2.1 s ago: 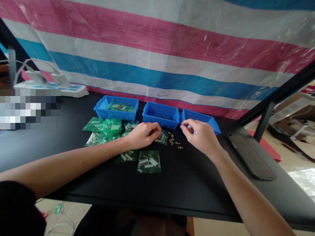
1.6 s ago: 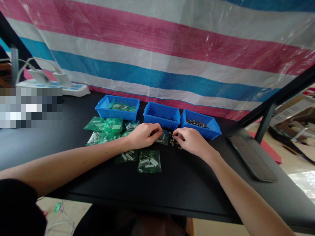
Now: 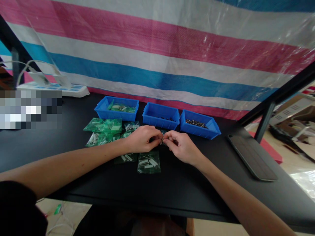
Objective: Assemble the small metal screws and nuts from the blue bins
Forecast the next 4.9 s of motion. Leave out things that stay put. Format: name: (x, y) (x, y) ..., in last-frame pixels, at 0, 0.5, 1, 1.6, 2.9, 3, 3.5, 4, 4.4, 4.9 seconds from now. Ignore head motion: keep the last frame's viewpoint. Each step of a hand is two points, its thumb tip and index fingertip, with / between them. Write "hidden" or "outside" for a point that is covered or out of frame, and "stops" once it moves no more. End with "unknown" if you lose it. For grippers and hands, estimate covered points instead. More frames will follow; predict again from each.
right hand: (164, 140)/(162, 142) (166, 138)/(165, 137) (164, 139)/(163, 136) (164, 139)/(164, 138) (166, 138)/(165, 136) (166, 137)/(165, 136) (165, 139)/(165, 137) (166, 138)/(165, 136) (165, 139)/(165, 138) (166, 138)/(165, 136)

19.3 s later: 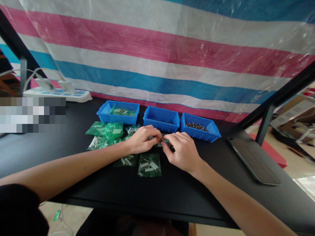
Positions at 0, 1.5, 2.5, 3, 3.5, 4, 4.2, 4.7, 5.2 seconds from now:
left hand: (160, 137)/(161, 142) (159, 138)/(158, 145) stops
right hand: (164, 142)/(163, 140) (161, 144)/(162, 144) (164, 143)/(166, 146) (160, 145)/(162, 147) (165, 141)/(167, 145) (164, 143)/(166, 147) stops

